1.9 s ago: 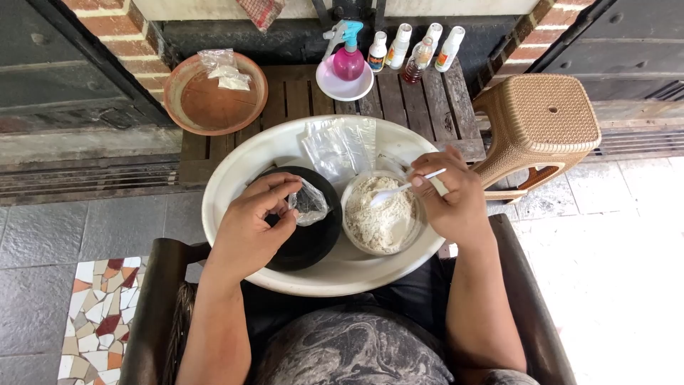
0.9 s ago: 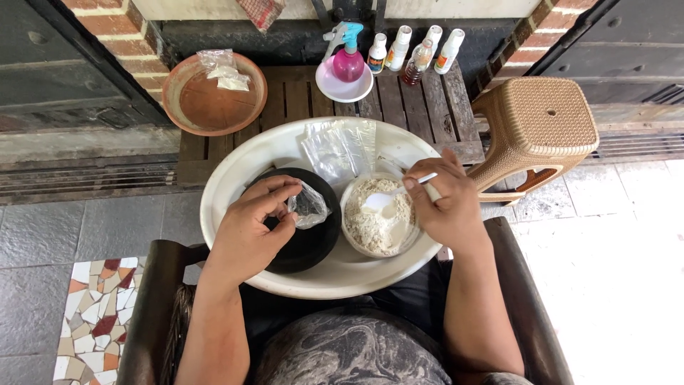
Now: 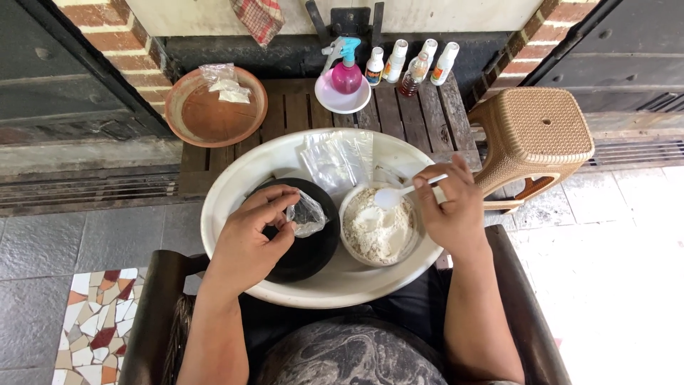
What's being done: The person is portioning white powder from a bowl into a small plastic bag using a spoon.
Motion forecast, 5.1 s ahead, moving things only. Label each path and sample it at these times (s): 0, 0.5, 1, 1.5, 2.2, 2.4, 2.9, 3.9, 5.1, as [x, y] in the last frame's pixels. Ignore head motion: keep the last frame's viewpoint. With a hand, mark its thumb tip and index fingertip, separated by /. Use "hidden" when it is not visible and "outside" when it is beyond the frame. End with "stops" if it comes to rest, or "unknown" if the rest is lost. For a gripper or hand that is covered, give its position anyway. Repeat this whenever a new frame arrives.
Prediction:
small clear plastic bag: [307, 215] [307, 217] [305, 215] [304, 213] [314, 219] [317, 219] [321, 222] stops
left hand: [289, 227]/[299, 198] [290, 228]/[301, 199] [290, 226]/[298, 200] [288, 224]/[296, 197] [302, 229]/[311, 204] [305, 231]/[313, 205] [308, 234]/[318, 207] [310, 234]/[320, 207] [315, 237]/[324, 210]
right hand: [418, 178]/[412, 184] [405, 185]/[402, 192] [411, 181]/[412, 190] [417, 177]/[415, 182] [418, 178]/[417, 184] [422, 176]/[421, 182] [432, 174]/[425, 180] [419, 178]/[414, 181] [436, 175]/[425, 181]

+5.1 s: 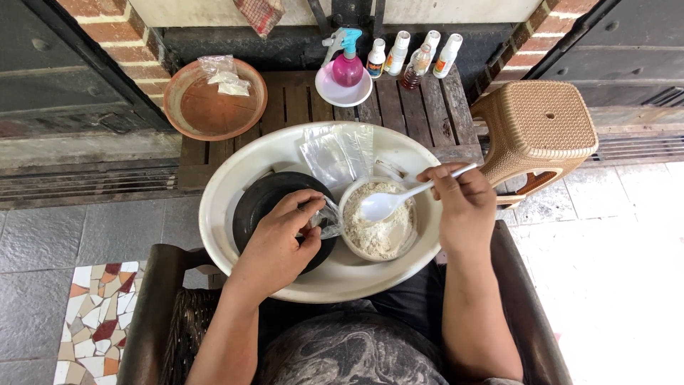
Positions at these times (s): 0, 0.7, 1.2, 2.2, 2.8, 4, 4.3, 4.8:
white plastic spoon: [415, 191] [388, 207] [405, 185] [409, 185] [408, 184] [409, 183] [417, 182] [411, 190]
right hand: [440, 169]/[429, 175] [406, 200]/[399, 203] [415, 173]/[413, 178] [420, 172]/[418, 175] [418, 172]/[415, 175] [420, 171]/[415, 173] [434, 168]/[428, 172] [435, 168]/[421, 175]

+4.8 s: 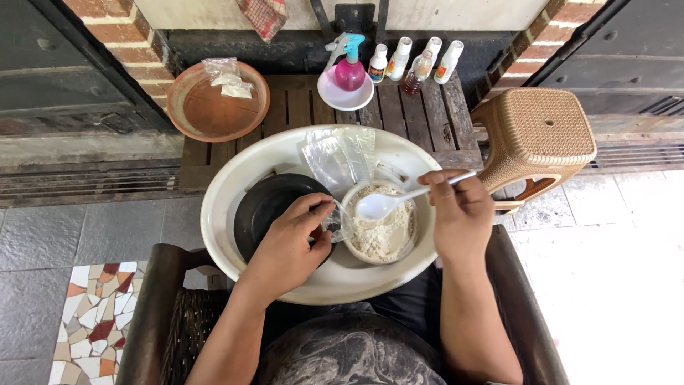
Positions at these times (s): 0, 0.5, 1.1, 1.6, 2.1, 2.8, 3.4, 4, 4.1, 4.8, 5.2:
white plastic spoon: [413, 194] [352, 222] [401, 186] [412, 186] [404, 192] [412, 190] [419, 190] stops
small clear plastic bag: [337, 221] [333, 220] [322, 213] [320, 210] [317, 209] [321, 210] stops
left hand: [328, 234]/[336, 207] [324, 232]/[331, 203] [306, 224]/[314, 195] [304, 223]/[311, 194] [302, 221]/[308, 192] [304, 223]/[311, 193] [307, 224]/[315, 195] [304, 221]/[313, 192] [303, 220]/[311, 192] [305, 222]/[311, 193] [308, 224]/[314, 194]
right hand: [437, 172]/[422, 178] [354, 221]/[351, 221] [411, 178]/[408, 183] [427, 173]/[424, 179] [410, 182]/[407, 186] [423, 176]/[422, 183] [434, 174]/[432, 180] [426, 173]/[426, 180] [436, 171]/[433, 178] [428, 173]/[427, 179] [435, 172]/[431, 178]

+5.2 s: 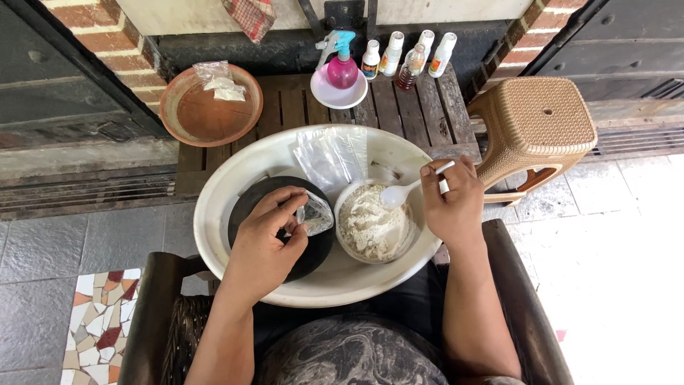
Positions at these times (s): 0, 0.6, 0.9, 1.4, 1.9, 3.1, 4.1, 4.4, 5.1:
white plastic spoon: [415, 185] [408, 193] [352, 212] [398, 184] [401, 184] [409, 181] [413, 181] [416, 180] [418, 179]
left hand: [300, 227]/[306, 197] [308, 231]/[315, 203] [312, 232]/[318, 204] [283, 223]/[288, 192] [295, 226]/[300, 197] [300, 229]/[307, 198] [303, 230]/[308, 199] stops
right hand: [428, 168]/[425, 175] [437, 172]/[424, 177] [369, 208]/[358, 215] [414, 175]/[410, 180] [415, 171]/[411, 176] [423, 167]/[420, 173] [431, 166]/[426, 171] [437, 167]/[430, 172] [438, 167]/[430, 172]

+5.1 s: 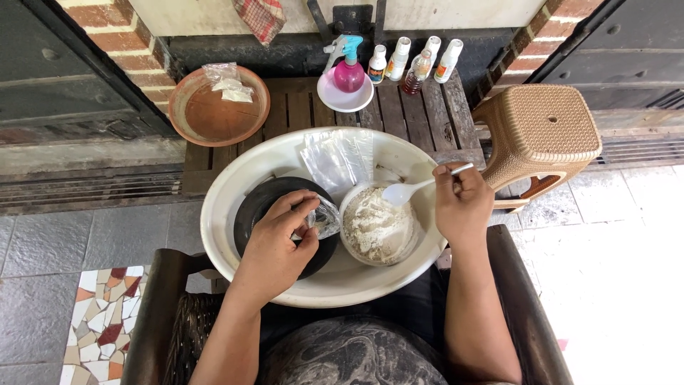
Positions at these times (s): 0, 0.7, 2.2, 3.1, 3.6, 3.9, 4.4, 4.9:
white plastic spoon: [424, 183] [371, 209] [400, 197] stops
small clear plastic bag: [325, 218] [328, 221] [310, 219] [294, 206] [305, 220] [304, 217] [306, 220] [308, 221]
left hand: [312, 231]/[319, 201] [320, 232]/[326, 204] [291, 236]/[299, 201] [282, 214]/[270, 198] [293, 217]/[292, 213] [290, 216]/[290, 211] [289, 219]/[297, 215] [298, 232]/[303, 205]
right hand: [444, 172]/[436, 176] [389, 201]/[381, 202] [321, 220]/[321, 217] [304, 211]/[304, 208] [319, 214]/[314, 201] [326, 205]/[320, 199] [454, 161]/[475, 144] [399, 193]/[395, 192]

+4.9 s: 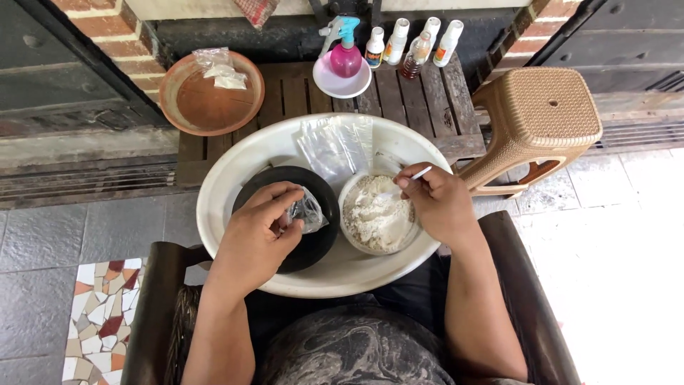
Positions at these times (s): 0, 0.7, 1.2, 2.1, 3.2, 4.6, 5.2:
white plastic spoon: [404, 183] [408, 176] [406, 178] [408, 176] [415, 175] [393, 189] [333, 227]
left hand: [297, 221]/[302, 194] [292, 212]/[300, 189] [292, 214]/[298, 189] [294, 215]/[299, 191] [299, 218]/[303, 190] [306, 220]/[316, 194] [305, 218]/[316, 191]
right hand: [401, 180]/[396, 178] [415, 167]/[414, 167] [409, 167]/[411, 167] [411, 165]/[413, 165] [423, 159]/[419, 164] [419, 167]/[410, 173] [331, 223]/[324, 222]

